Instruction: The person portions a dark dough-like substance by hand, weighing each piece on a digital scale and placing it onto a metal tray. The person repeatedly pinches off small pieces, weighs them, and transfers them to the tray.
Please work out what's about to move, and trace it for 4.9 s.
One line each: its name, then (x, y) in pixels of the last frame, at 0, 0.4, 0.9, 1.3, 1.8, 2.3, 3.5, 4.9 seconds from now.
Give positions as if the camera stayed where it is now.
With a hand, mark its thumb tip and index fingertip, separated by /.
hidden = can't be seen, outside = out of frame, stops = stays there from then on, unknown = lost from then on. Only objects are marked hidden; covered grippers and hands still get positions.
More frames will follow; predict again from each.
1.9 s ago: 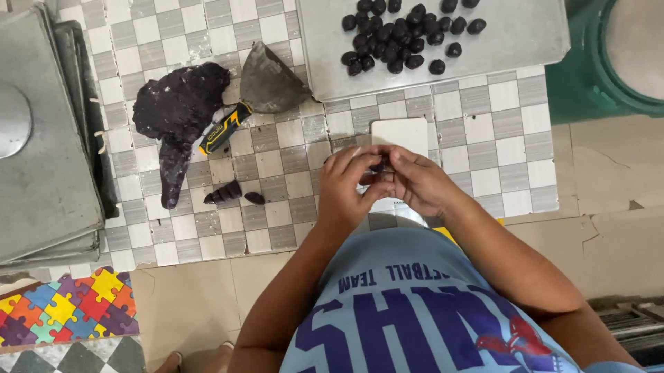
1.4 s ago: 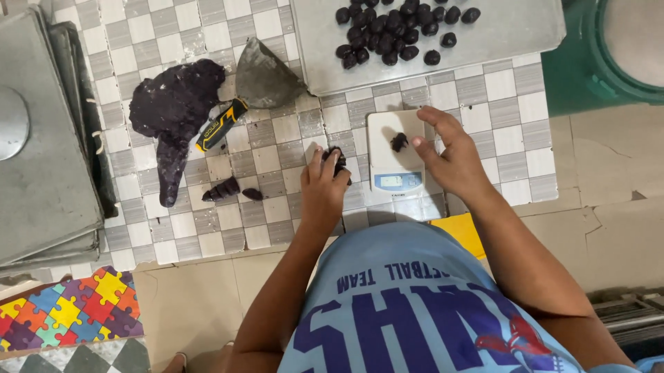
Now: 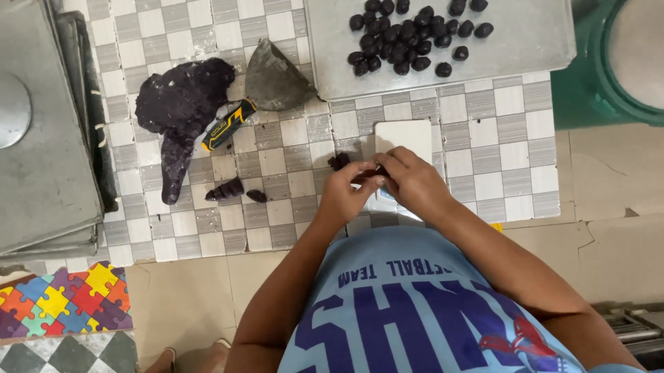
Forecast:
dark purple dough piece: (378, 171) (401, 161) (414, 143) (408, 144) (392, 160) (402, 161) (407, 149) (430, 171)
left hand: (381, 178)/(375, 164) (362, 170)/(357, 155) (345, 168)/(340, 165) (352, 167)/(349, 166) (376, 168)/(368, 167) (335, 170)/(331, 168) (336, 162)/(339, 156) (413, 144)/(430, 102)
right hand: (379, 176)/(377, 158) (397, 172)/(398, 159) (423, 155)/(426, 137) (406, 159)/(408, 138) (393, 170)/(391, 157) (417, 156)/(418, 139) (409, 164)/(409, 142) (425, 171)/(441, 103)

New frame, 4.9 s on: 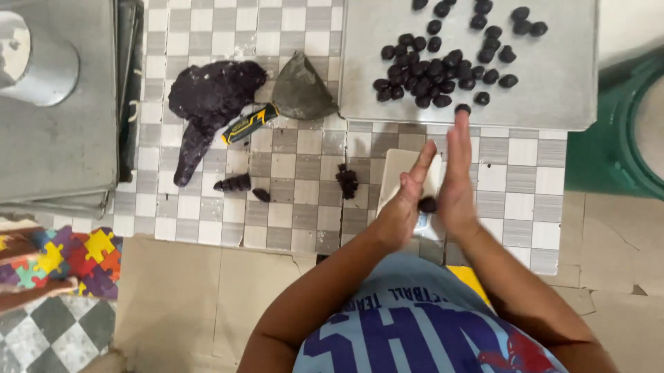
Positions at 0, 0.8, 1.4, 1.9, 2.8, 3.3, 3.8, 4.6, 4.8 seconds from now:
dark purple dough piece: (348, 184) (344, 191) (393, 184) (440, 177) hidden hidden (404, 176) (396, 184) (416, 170)
left hand: (412, 177)/(437, 141) (343, 196)/(343, 188) (393, 203)/(382, 166) (414, 213)/(400, 159) (408, 164)/(432, 122) (380, 133)/(451, 131) (370, 151)/(420, 138) (409, 192)/(404, 185) (365, 169)/(362, 165)
right hand: (423, 204)/(450, 144) (366, 185)/(369, 161) (450, 161)/(425, 199) (427, 171)/(424, 170) (390, 219)/(423, 142) (360, 257)/(357, 209) (413, 170)/(444, 82) (390, 199)/(401, 180) (397, 183)/(410, 155)

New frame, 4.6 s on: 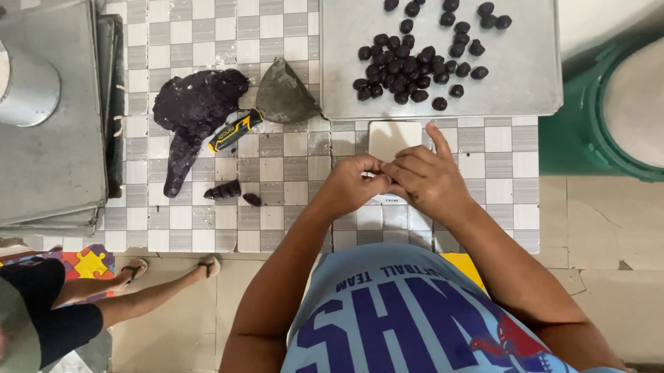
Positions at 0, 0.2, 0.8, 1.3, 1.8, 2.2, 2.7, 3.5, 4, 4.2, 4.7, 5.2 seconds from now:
dark purple dough piece: (382, 173) (400, 159) (385, 170) (376, 174) (376, 170) (392, 140) (392, 140) hidden hidden hidden hidden hidden
dark purple dough piece: hidden hidden hidden hidden hidden hidden hidden hidden (337, 170) (341, 179) (359, 160) (382, 137)
left hand: (394, 180)/(389, 174) (351, 162)/(348, 158) (346, 189)/(331, 168) (348, 182)/(339, 161) (361, 175)/(356, 173) (349, 185)/(344, 164) (348, 188)/(343, 170) (333, 132)/(364, 104) (338, 167)/(338, 153) (343, 184)/(341, 172) (360, 191)/(353, 178) (343, 192)/(340, 189)
right hand: (377, 187)/(385, 168) (383, 173)/(393, 145) (405, 156)/(406, 139) (375, 179)/(374, 170) (375, 174)/(376, 164) (407, 157)/(405, 139) (405, 150)/(405, 136) (356, 192)/(340, 164) (423, 107)/(426, 72) (400, 125)/(403, 87) (399, 141)/(390, 136) (415, 138)/(417, 119)

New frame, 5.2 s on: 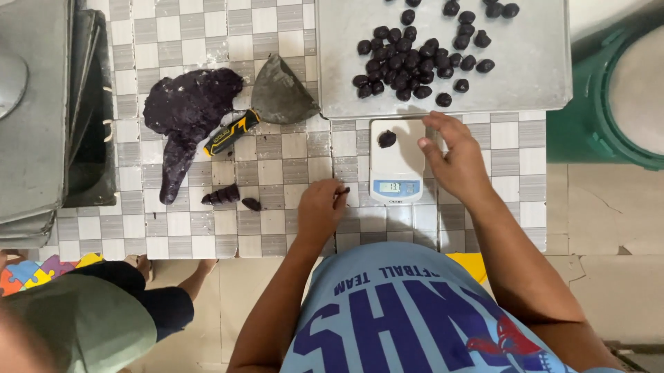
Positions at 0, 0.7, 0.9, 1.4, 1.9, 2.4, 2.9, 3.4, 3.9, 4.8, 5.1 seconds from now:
dark purple dough piece: (387, 139) (365, 181) (381, 169) (397, 155) (397, 154) (366, 180) (403, 149) (404, 150) (391, 163) (384, 172) hidden
small dark dough scrap: hidden hidden hidden (271, 182) (323, 172) (323, 172) (328, 175) (333, 175) stops
left hand: (346, 194)/(343, 191) (370, 179)/(366, 175) (358, 176)/(356, 173) (269, 192)/(270, 178) (311, 183)/(312, 178) (370, 180)/(365, 173) (340, 177)/(330, 168) (338, 180)/(329, 167) (339, 163)/(344, 148) (274, 189)/(276, 167) (246, 203)/(249, 198)
right hand: (421, 140)/(423, 119) (367, 186)/(366, 178) (381, 177)/(381, 168) (422, 153)/(420, 138) (401, 159)/(398, 146) (373, 181)/(372, 174) (408, 161)/(406, 140) (419, 153)/(421, 135) (387, 172)/(383, 159) (401, 147)/(379, 150) (423, 119)/(432, 75)

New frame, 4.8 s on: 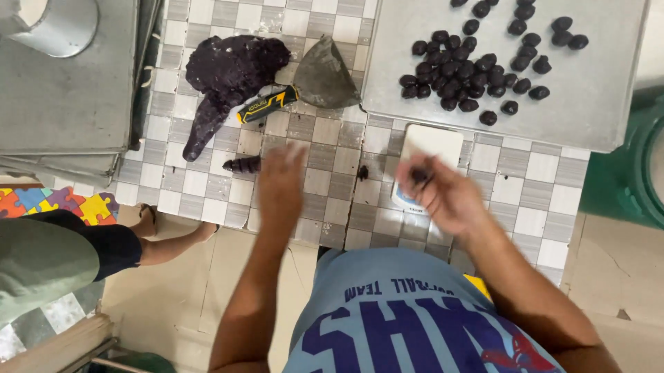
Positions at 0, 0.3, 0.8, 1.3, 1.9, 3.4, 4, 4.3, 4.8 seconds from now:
dark purple dough piece: (276, 177) (277, 176) (374, 157) (384, 164) hidden (502, 196) (429, 181) (427, 178) (405, 198)
small dark dough scrap: (363, 172) (363, 172) (363, 172) hidden hidden (363, 177) (366, 191) (366, 197) (383, 197)
left hand: (301, 169)/(308, 147) (268, 177)/(272, 173) (357, 182)/(358, 157) (390, 174)/(392, 162) (419, 175)/(464, 164) (378, 186)/(383, 172) (377, 195)/(378, 186) (380, 199)/(380, 190) (409, 202)/(405, 196)
right hand: (441, 153)/(418, 152) (480, 127)/(501, 84) (446, 197)/(463, 169) (430, 200)/(436, 180) (475, 193)/(554, 138) (468, 199)/(483, 185) (470, 178)/(475, 162) (429, 187)/(427, 163) (407, 205)/(409, 199)

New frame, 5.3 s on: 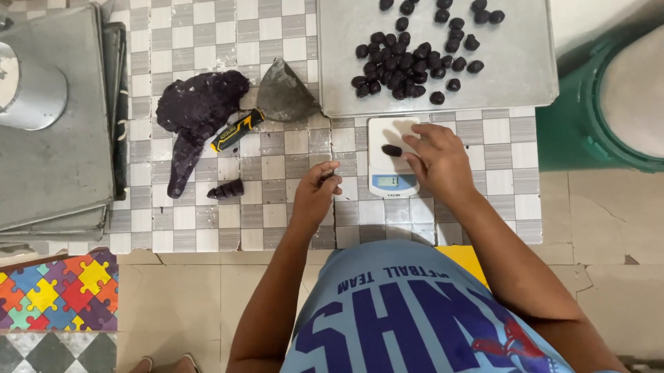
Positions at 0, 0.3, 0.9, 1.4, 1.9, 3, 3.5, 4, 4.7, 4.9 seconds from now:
dark purple dough piece: (391, 150) (391, 150) (388, 147) (376, 166) (396, 126) hidden hidden (408, 113) (400, 136) (400, 136)
dark purple dough slice: hidden hidden (238, 186) (238, 186) (238, 186) (238, 186) (238, 186) (240, 191) (333, 163) (354, 158)
small dark dough scrap: (327, 176) (337, 179) (339, 180) (353, 171) (345, 163) hidden hidden (352, 177) (352, 177) hidden
left hand: (335, 179)/(340, 167) (341, 178)/(350, 174) (353, 174)/(357, 174) (364, 162)/(367, 167) (346, 167)/(347, 159) (324, 130)/(379, 103) (390, 117)/(379, 122) (243, 202)/(238, 183) (339, 172)/(333, 153) (362, 166)/(353, 149)
right hand: (407, 153)/(405, 141) (427, 149)/(429, 135) (387, 157)/(384, 144) (381, 170)/(379, 159) (418, 144)/(419, 130) (362, 195)/(365, 125) (417, 128)/(378, 122) (398, 123)/(391, 107) (418, 155)/(415, 133) (412, 153)/(410, 133)

